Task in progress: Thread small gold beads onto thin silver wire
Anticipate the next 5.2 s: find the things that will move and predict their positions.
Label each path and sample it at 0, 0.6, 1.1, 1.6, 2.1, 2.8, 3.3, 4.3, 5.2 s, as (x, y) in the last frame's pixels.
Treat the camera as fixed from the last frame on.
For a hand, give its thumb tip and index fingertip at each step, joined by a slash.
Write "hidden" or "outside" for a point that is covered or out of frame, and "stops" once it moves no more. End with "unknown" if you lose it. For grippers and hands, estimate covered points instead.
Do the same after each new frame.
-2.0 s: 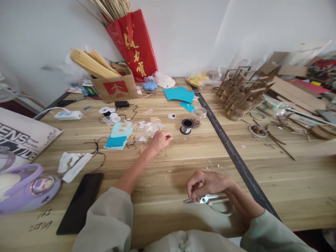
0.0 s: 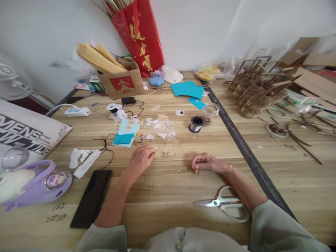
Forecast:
small clear plastic bead bag: (153, 148) (152, 149) (151, 148) (150, 146) (150, 150) (147, 155) (151, 153) hidden (151, 153)
left hand: (154, 153)/(156, 156) (154, 156)/(155, 158) (153, 151)/(148, 147) (152, 151)/(149, 142) (152, 152)/(148, 148) (148, 153)/(145, 148) (155, 157)/(154, 148) (157, 154)/(158, 156) (157, 156)/(154, 147)

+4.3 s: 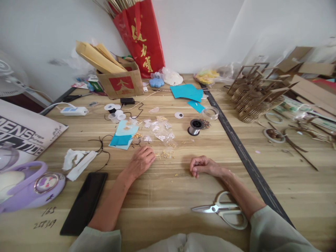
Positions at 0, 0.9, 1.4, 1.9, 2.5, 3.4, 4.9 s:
small clear plastic bead bag: hidden (149, 156) (150, 156) (152, 155) (153, 154) (156, 157) (158, 157)
left hand: (155, 157)/(156, 159) (155, 159)/(152, 149) (154, 161)/(150, 153) (156, 161)/(155, 150) (157, 160)/(157, 150) (159, 160)/(160, 151) (156, 156)/(160, 150)

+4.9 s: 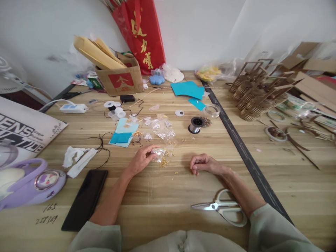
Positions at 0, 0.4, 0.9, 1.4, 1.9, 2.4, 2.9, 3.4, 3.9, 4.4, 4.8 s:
small clear plastic bead bag: (159, 155) (158, 154) (160, 155) (163, 151) (159, 151) (151, 137) (149, 140) (129, 149) (129, 153) (125, 155) (125, 155)
left hand: (157, 154)/(160, 148) (158, 154)/(160, 148) (158, 154)/(162, 146) (160, 151)/(170, 147) (156, 145)/(162, 139) (149, 138)/(150, 132) (148, 139)/(146, 137) (126, 143)/(128, 143) (127, 144)/(127, 143) (173, 157)/(174, 159) (181, 151)/(183, 154)
right hand: (193, 169)/(192, 170) (193, 169)/(192, 170) (194, 168)/(192, 169) (194, 169)/(192, 169) (194, 169)/(192, 169) (193, 169)/(191, 170) (192, 169)/(191, 169) (194, 170)/(192, 170) (202, 166)/(200, 167) (225, 153)/(223, 155) (252, 132)/(247, 133)

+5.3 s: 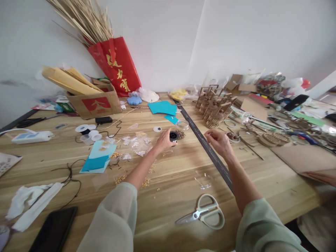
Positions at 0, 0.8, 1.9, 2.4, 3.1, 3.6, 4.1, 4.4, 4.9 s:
black spool of silver wire: (173, 137) (142, 143) (136, 188) (153, 202) (162, 213) (141, 204) (103, 213) (104, 214) (113, 217)
left hand: (176, 144)/(171, 128) (147, 140)/(141, 131) (145, 188)/(136, 169) (164, 216)/(158, 182) (168, 226)/(170, 194) (151, 218)/(147, 182) (87, 222)/(116, 176) (87, 223)/(118, 181) (101, 232)/(130, 185)
right hand: (205, 136)/(205, 138) (182, 103)/(180, 104) (163, 135)/(163, 131) (171, 142)/(168, 132) (184, 155)/(180, 145) (178, 173)/(178, 175) (178, 139)/(176, 140) (176, 136)/(173, 136) (142, 202)/(124, 188)

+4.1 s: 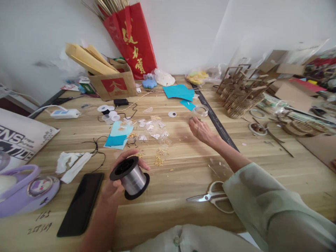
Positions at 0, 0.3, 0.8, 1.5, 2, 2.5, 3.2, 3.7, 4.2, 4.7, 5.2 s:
black spool of silver wire: (131, 178) (131, 179) (139, 183) (147, 189) (181, 202) (176, 201) (152, 188) (154, 181) (159, 176) (148, 171) (162, 163)
left hand: (116, 183)/(137, 151) (116, 185)/(138, 156) (128, 193)/(149, 161) (140, 206)/(157, 169) (187, 223)/(194, 189) (184, 228)/(188, 189) (143, 189)/(160, 167) (151, 180)/(162, 163) (163, 178)/(166, 159) (143, 168)/(158, 150) (167, 168)/(164, 149)
right hand: (194, 125)/(191, 126) (192, 121)/(188, 122) (159, 177)/(143, 163) (194, 159)/(190, 168) (180, 176)/(177, 184) (186, 167)/(180, 167) (188, 164)/(183, 171) (174, 184)/(170, 188) (172, 174)/(171, 173) (195, 159)/(197, 162) (280, 148)/(275, 154)

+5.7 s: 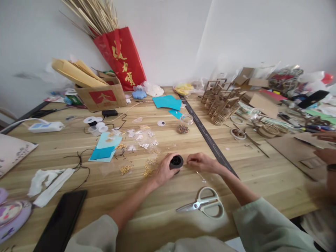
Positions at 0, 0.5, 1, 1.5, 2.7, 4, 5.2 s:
black spool of silver wire: (176, 163) (174, 146) (176, 150) (178, 152) (174, 152) stops
left hand: (182, 168)/(181, 156) (178, 151)/(176, 139) (180, 155)/(177, 141) (177, 165)/(178, 144) (163, 174)/(161, 178) (156, 173)/(156, 177) (154, 171)/(154, 174)
right hand: (189, 163)/(190, 167) (177, 145)/(174, 144) (189, 133)/(186, 134) (197, 143)/(200, 136) (171, 182)/(174, 174) (161, 174)/(162, 176) (176, 153)/(174, 154)

